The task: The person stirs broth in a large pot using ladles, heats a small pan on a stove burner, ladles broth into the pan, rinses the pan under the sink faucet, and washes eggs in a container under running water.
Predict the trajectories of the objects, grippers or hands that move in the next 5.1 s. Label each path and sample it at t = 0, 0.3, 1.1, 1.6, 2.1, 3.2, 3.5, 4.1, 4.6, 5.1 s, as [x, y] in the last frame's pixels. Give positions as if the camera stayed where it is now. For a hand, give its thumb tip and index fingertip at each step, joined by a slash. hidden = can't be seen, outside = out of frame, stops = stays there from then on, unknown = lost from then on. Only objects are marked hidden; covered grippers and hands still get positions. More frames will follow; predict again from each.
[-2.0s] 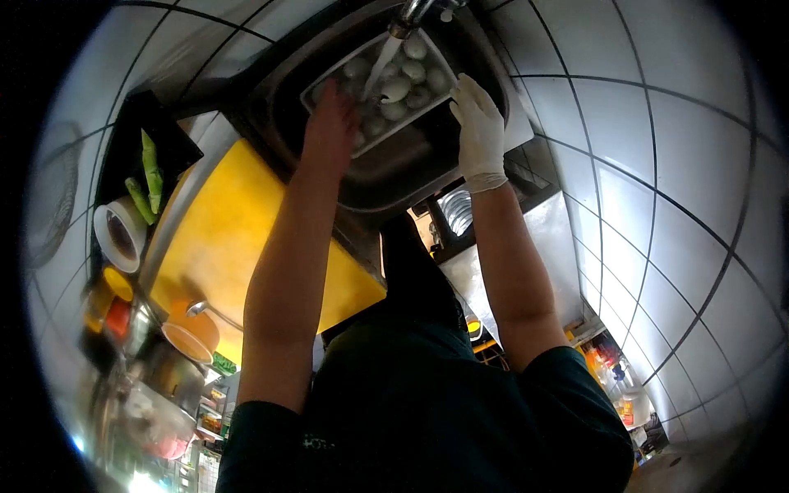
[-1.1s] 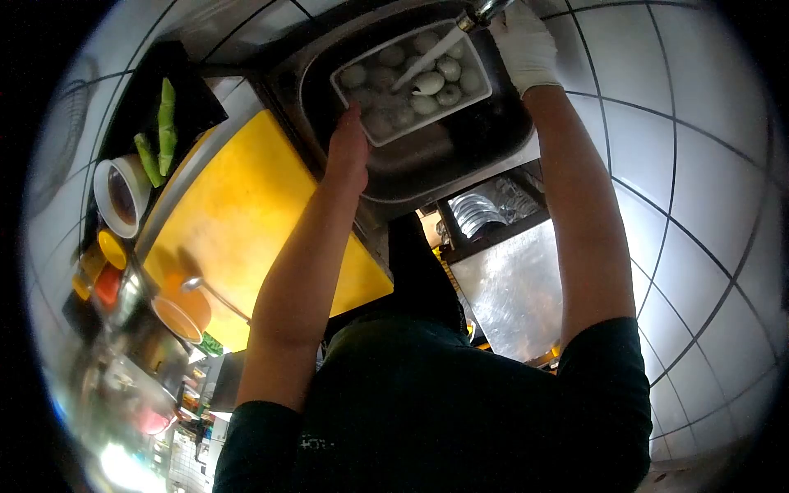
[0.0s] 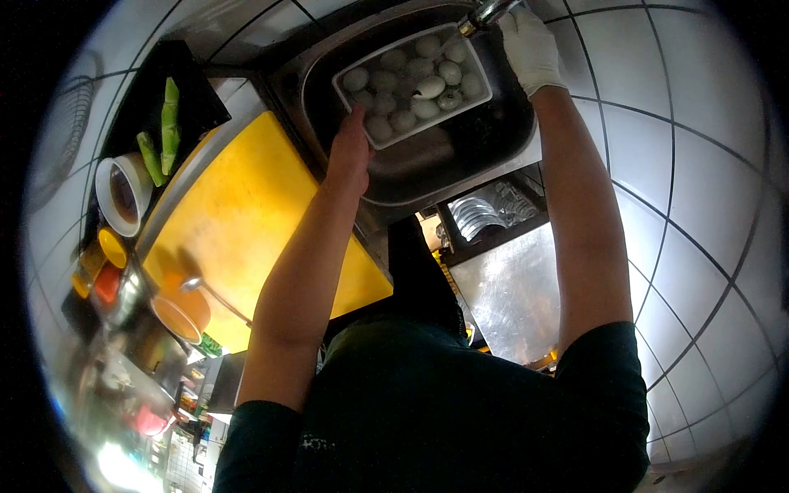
left hand: [355, 108]/[361, 111] [355, 110]/[359, 112] [365, 332]/[355, 296] [272, 373]/[253, 357] [291, 378]/[273, 368] [322, 405]/[321, 402] [309, 412]/[308, 409] [319, 423]/[323, 421] [285, 425]/[289, 423] [211, 402]/[207, 398]
right hand: [503, 10]/[511, 4] [498, 15]/[511, 2] [465, 272]/[477, 238] [427, 378]/[433, 363] [419, 383]/[422, 367] [309, 398]/[302, 383] [267, 399]/[263, 386] [207, 349]/[210, 343] [207, 327]/[214, 325] [215, 359]/[220, 354]

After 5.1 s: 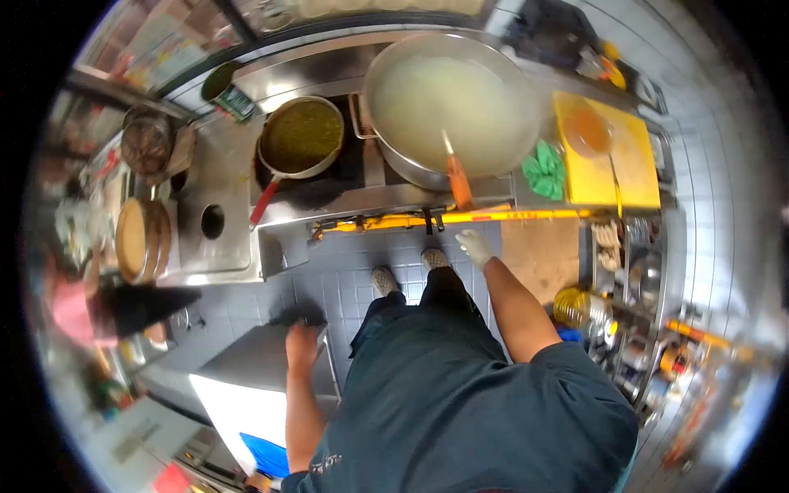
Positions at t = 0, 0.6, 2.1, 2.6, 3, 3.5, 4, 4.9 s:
large steel ladle with wooden handle: [451, 158] [451, 158] [438, 145] [439, 148] [440, 151] [442, 154] [445, 109] [425, 152]
left hand: [312, 330]/[301, 322] [493, 219]/[495, 184] [458, 157]/[450, 147] unknown
right hand: [457, 235]/[457, 238] [498, 359]/[492, 356] [532, 336]/[528, 335] unknown

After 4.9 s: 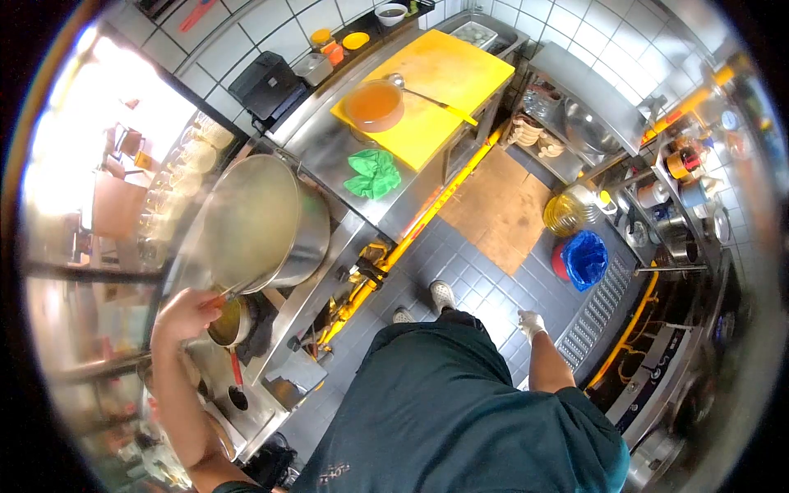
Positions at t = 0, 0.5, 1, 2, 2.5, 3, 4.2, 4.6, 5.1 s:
large steel ladle with wooden handle: [231, 292] [236, 245] [217, 295] [214, 274] [223, 301] [234, 251] [243, 298] [244, 289] [232, 281]
left hand: [217, 313]/[220, 309] [228, 276]/[226, 273] [199, 318]/[199, 316] [211, 300]/[210, 301] [204, 320]/[204, 316] [226, 281]/[226, 278] [228, 336]/[237, 326] [240, 350]/[245, 335] [247, 346]/[234, 330]
right hand: [518, 322]/[515, 316] [518, 322]/[517, 315] [508, 326]/[506, 320] [511, 319]/[510, 322] [503, 330]/[504, 336] [505, 340]/[505, 345] [499, 328]/[498, 326] stops

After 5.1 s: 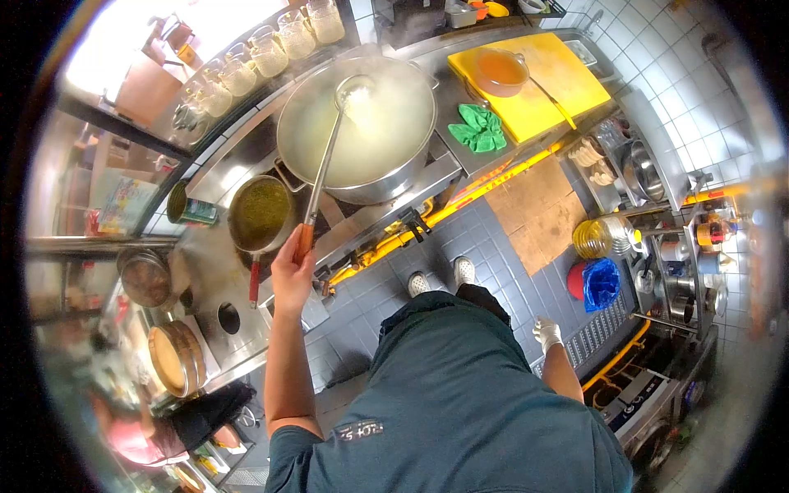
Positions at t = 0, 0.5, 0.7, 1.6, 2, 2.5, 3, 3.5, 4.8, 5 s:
large steel ladle with wooden handle: [325, 166] [336, 163] [347, 163] [369, 181] [339, 171] [325, 151] [345, 136] [366, 132] [401, 154] [396, 151]
small steel ladle with yellow handle: [547, 94] [547, 94] [547, 94] [547, 94] [547, 94] [547, 94] [547, 94] [539, 83] [576, 83] [549, 74]
left hand: [312, 250]/[300, 227] [331, 222]/[322, 194] [341, 202]/[345, 178] [337, 226]/[335, 217] [306, 262]/[309, 247] [308, 257]/[298, 238] [350, 215]/[334, 193] [361, 178]/[358, 150] [396, 190]/[390, 184] [391, 217]/[384, 205]
right hand: [537, 317]/[534, 318] [536, 322]/[533, 323] [544, 320]/[541, 319] [555, 312]/[553, 310] [551, 314]/[548, 317] [548, 281]/[545, 281] [574, 138]/[584, 126] [553, 103]/[562, 103] [583, 117]/[581, 109] [569, 109]/[564, 98]

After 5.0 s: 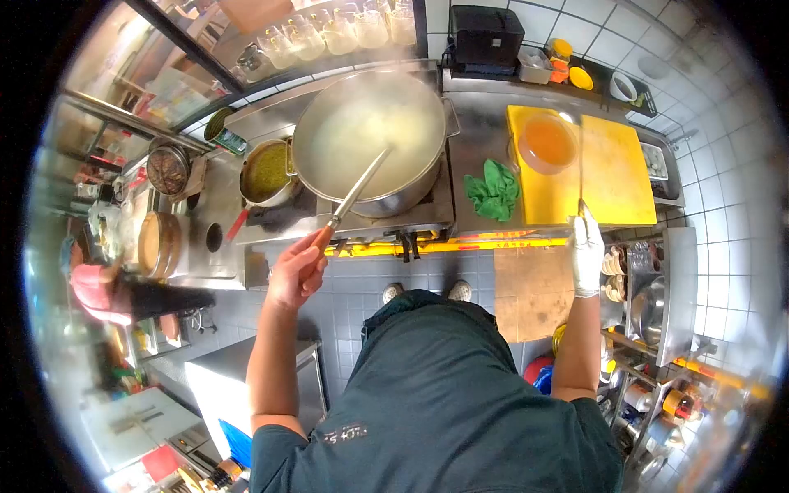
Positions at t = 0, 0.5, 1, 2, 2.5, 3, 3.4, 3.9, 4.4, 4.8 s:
large steel ladle with wooden handle: [356, 190] [337, 190] [340, 189] [348, 180] [343, 191] stops
small steel ladle with yellow handle: [581, 173] [452, 151] [420, 155] [439, 170] [445, 164] [420, 131] [450, 173] [427, 143] [426, 139] [448, 170]
left hand: [315, 247]/[327, 231] [301, 278]/[302, 249] [307, 279]/[303, 249] [313, 273]/[314, 252] [318, 275]/[309, 258] [309, 272]/[304, 260] stops
right hand: [576, 221]/[580, 206] [480, 204]/[484, 178] [452, 198]/[455, 176] [472, 216]/[474, 193] [471, 222]/[479, 203] [455, 195]/[464, 173] [477, 224]/[481, 204] [457, 204]/[465, 184] [456, 198]/[464, 179] [468, 222]/[475, 204]

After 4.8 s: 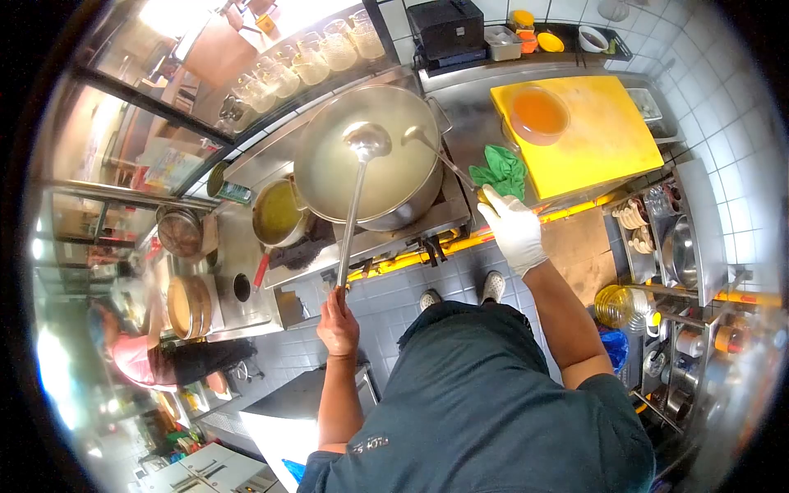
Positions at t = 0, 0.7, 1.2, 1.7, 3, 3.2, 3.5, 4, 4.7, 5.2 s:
large steel ladle with wooden handle: [353, 213] [354, 211] [350, 209] [347, 211] [344, 209] [345, 204] [342, 194] [355, 173] [367, 188] [398, 168]
small steel ladle with yellow handle: [450, 165] [435, 193] [440, 157] [460, 181] [462, 164] [469, 162] [522, 146] [629, 180] [590, 122] [584, 121]
left hand: [342, 301]/[334, 289] [341, 302]/[333, 284] [347, 300]/[337, 285] [351, 299]/[339, 287] [346, 297]/[336, 290] [345, 291]/[336, 285] [331, 273]/[322, 263] [325, 234]/[319, 220] [345, 230]/[318, 209] [476, 239]/[473, 204]
right hand: [483, 210]/[484, 191] [481, 235]/[478, 219] [476, 205]/[472, 190] [500, 223]/[497, 200] [490, 216]/[476, 208] [496, 216]/[481, 208] [524, 212]/[519, 193] [609, 218]/[605, 217] [587, 153]/[591, 148] [605, 183]/[620, 174]

